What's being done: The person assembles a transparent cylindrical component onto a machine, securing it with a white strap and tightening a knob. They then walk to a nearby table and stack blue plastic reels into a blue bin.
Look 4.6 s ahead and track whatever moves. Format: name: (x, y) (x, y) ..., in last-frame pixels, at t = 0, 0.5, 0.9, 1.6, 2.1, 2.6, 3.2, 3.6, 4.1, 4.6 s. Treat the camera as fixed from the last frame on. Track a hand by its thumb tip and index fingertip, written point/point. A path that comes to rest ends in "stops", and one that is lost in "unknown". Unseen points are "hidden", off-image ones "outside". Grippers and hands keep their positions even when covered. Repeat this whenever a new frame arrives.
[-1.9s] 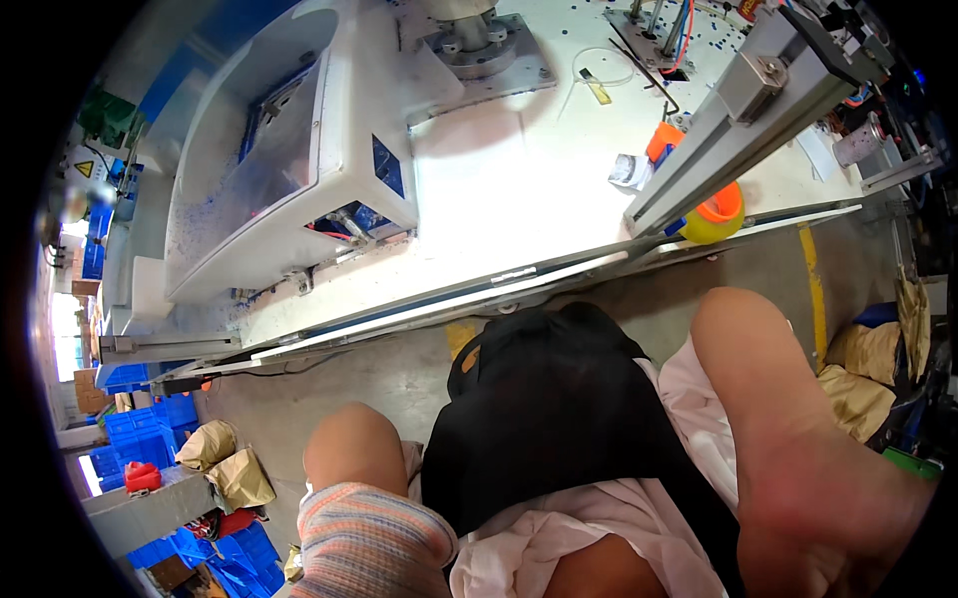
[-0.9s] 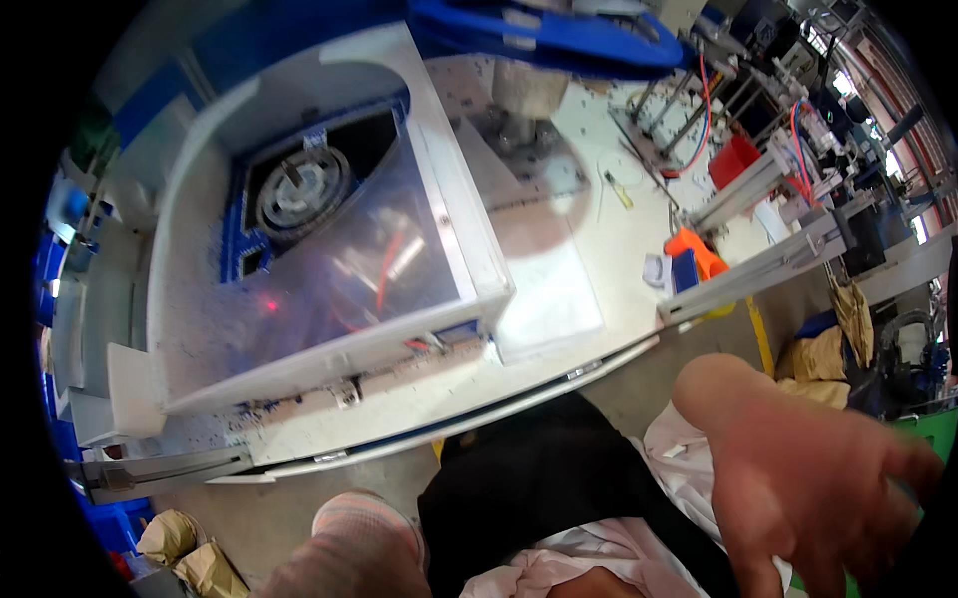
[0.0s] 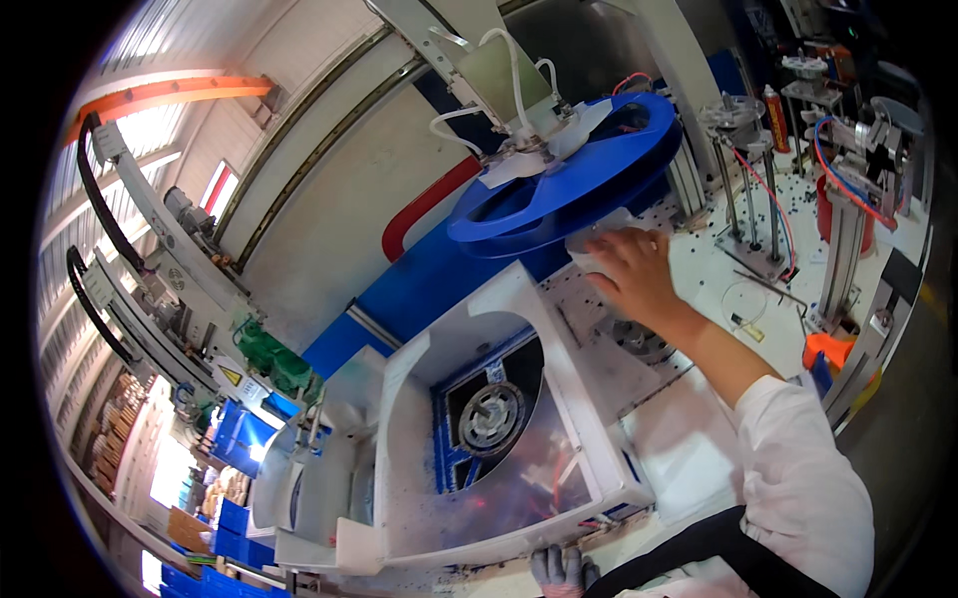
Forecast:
torn white film scrap: (596, 242) (597, 229) (597, 232) (591, 232) (630, 209) (614, 228) (609, 229) (653, 286) hidden hidden
left hand: (585, 561)/(572, 545) (576, 566)/(564, 548) (574, 567)/(558, 557) (577, 570)/(557, 550) (575, 568)/(558, 546) (571, 568)/(556, 548) (570, 580)/(572, 567) (604, 398)/(614, 356) (572, 223)/(577, 219) (558, 250)/(564, 241)
right hand: (597, 276)/(593, 251) (591, 268)/(590, 263) (610, 284)/(610, 282) (590, 233)/(593, 226) (626, 188)/(627, 185) (627, 210)/(614, 206) (614, 218)/(618, 216) (659, 284)/(659, 280) (595, 205)/(592, 217) (579, 228)/(577, 234)

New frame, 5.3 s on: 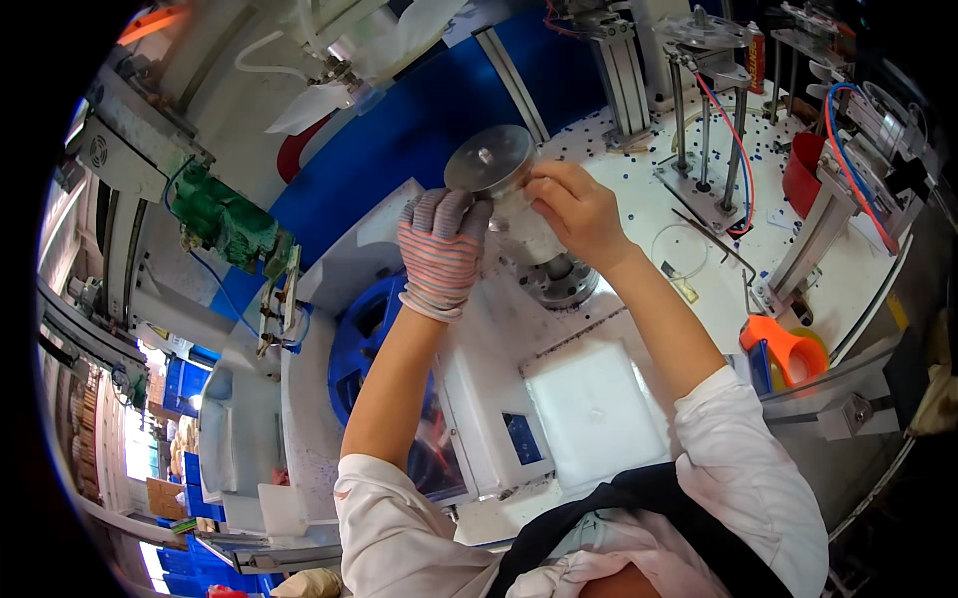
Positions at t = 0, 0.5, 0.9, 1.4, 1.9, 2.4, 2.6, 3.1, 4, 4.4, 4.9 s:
small blade with yellowish handle: (680, 283) (680, 283) (680, 283) (674, 271) (574, 251) (508, 242) (554, 252) (582, 300) (643, 420) stops
white translucent sheet with center hole: hidden hidden hidden hidden hidden hidden hidden hidden (601, 415) (635, 446) (530, 265)
left hand: (476, 220)/(486, 201) (482, 237)/(489, 219) (488, 232)/(492, 219) (488, 228)/(504, 204) (489, 238)/(496, 212) (475, 258)/(486, 234) (440, 246)/(454, 232) (482, 233)/(479, 216) (571, 489)/(609, 430) (596, 396)/(593, 378) (463, 172)/(452, 164)
right hand: (538, 199)/(530, 189) (541, 215)/(533, 206) (565, 242)/(563, 226) (680, 281)/(688, 274) (596, 257)/(608, 248) (549, 252)/(548, 239) (583, 249)/(590, 242) (612, 312)/(622, 280) (611, 407)/(612, 402) (616, 370)/(610, 378) (572, 197)/(570, 163)

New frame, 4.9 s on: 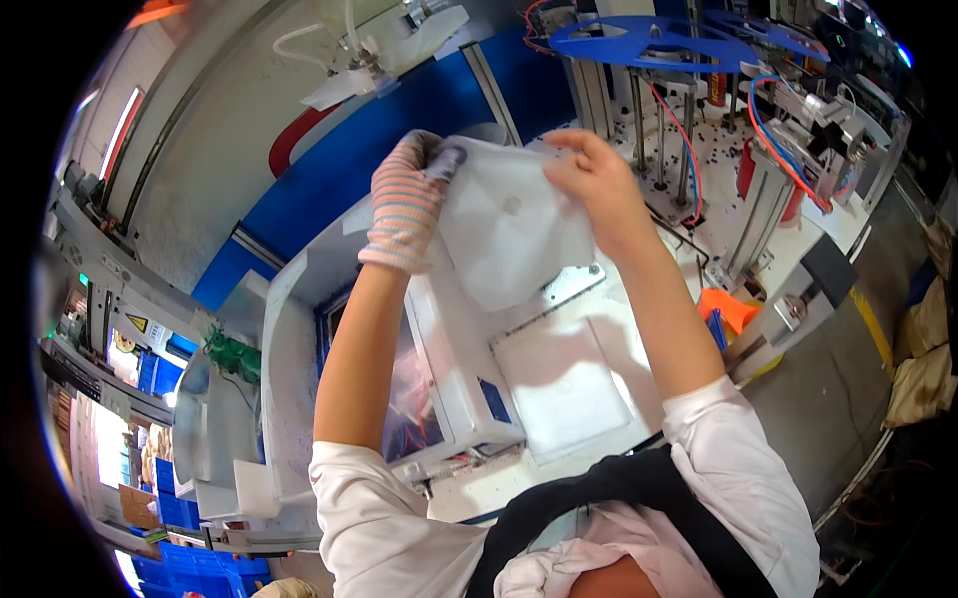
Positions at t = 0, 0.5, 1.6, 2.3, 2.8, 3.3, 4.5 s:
white zip tie loop: hidden hidden (643, 262) (474, 98) (481, 145) (481, 152) (491, 160)
white translucent sheet with center hole: (509, 217) (472, 152) (481, 158) stops
left hand: (456, 153)/(447, 147) (438, 121)/(418, 109) (485, 262)/(497, 214) (460, 119)/(451, 95) (439, 145)/(442, 137) (442, 154)/(447, 137) (457, 155)/(461, 135)
right hand: (544, 172)/(543, 148) (492, 120)/(507, 99) (676, 255)/(680, 244) (509, 84)/(504, 73) (504, 110)/(493, 112) (497, 118)/(490, 116) (509, 149)/(495, 130)

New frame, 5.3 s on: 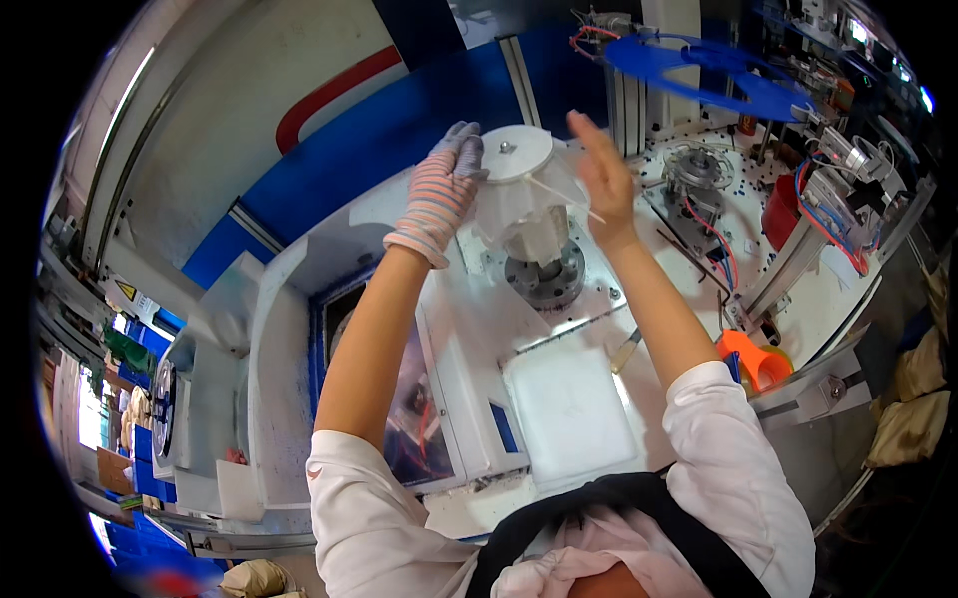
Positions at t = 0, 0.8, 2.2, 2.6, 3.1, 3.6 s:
orange and blue tape dispenser: (753, 363) (753, 363) (764, 392) (803, 513) (747, 566) (747, 538)
white translucent sheet with center hole: (515, 167) (509, 164) (676, 315) stops
left hand: (482, 140)/(487, 126) (469, 131)/(481, 128) (670, 555)/(686, 543) (746, 540)/(745, 516) (738, 547)/(733, 542) (703, 576)/(700, 567)
right hand: (576, 155)/(559, 127) (574, 129)/(556, 127) (745, 419)/(761, 395) (824, 515)/(797, 493) (745, 588)/(754, 557) (749, 564)/(766, 532)

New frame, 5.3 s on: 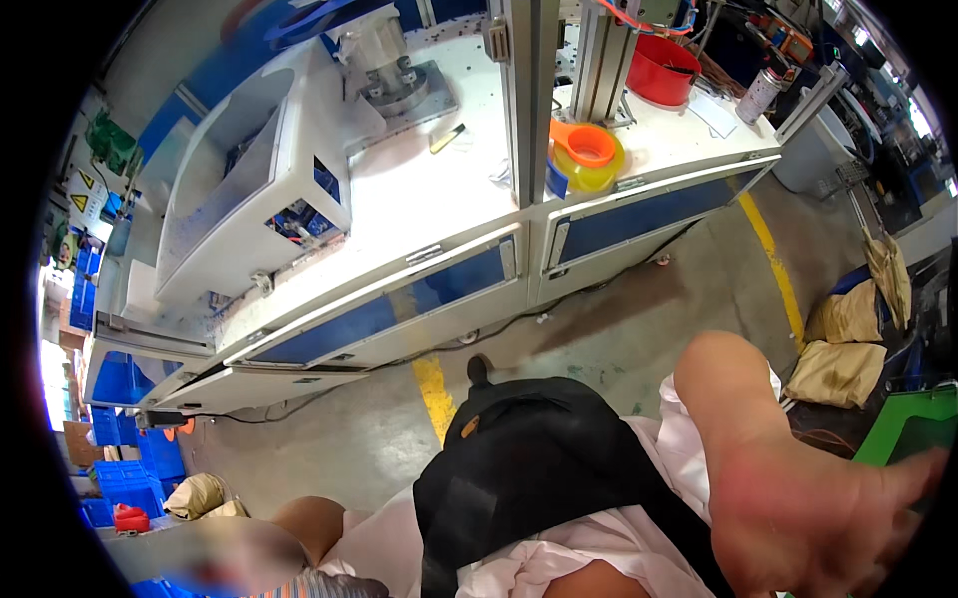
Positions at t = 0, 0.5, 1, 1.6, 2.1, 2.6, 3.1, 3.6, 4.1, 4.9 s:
left hand: outside outside (243, 473)/(246, 465) (205, 208)/(213, 184) (220, 107)/(219, 75) (313, 28)/(315, 23) (348, 15)/(354, 7) (357, 11)/(360, 8) (368, 12)/(375, 10) (342, 49)/(333, 42)

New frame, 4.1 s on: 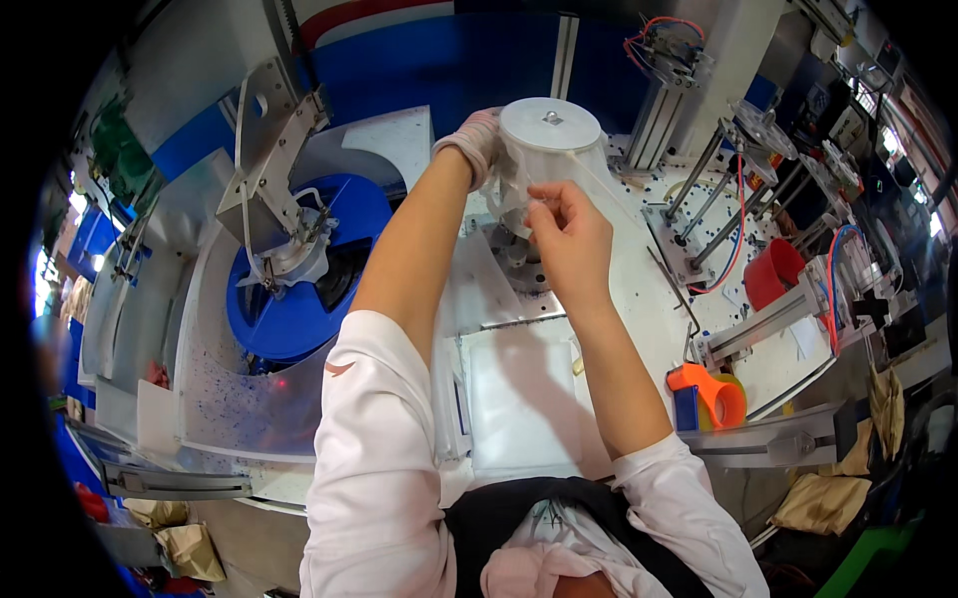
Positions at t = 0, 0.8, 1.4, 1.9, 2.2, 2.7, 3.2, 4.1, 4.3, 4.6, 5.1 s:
orange and blue tape dispenser: (705, 398) (705, 398) (705, 398) (705, 398) (705, 398) (705, 398) (705, 398) (712, 400) (730, 418) (720, 533) (684, 551)
left hand: (523, 117)/(525, 113) (487, 171)/(467, 144) (485, 214)/(482, 201) (469, 205)/(461, 187) (530, 195)/(462, 96) (541, 183)/(479, 111) (560, 157)/(462, 97) (631, 458)/(553, 351) (676, 532)/(694, 470) (742, 526)/(731, 495) (670, 527)/(664, 520)
right hand: (534, 207)/(534, 195) (544, 206)/(576, 199) (613, 167)/(613, 179) (586, 175)/(589, 175) (645, 199)/(659, 194) (618, 274)/(624, 256) (555, 326)/(560, 281) (692, 431)/(719, 399) (737, 438)/(747, 423) (736, 542)/(726, 524) (689, 576)/(692, 543)

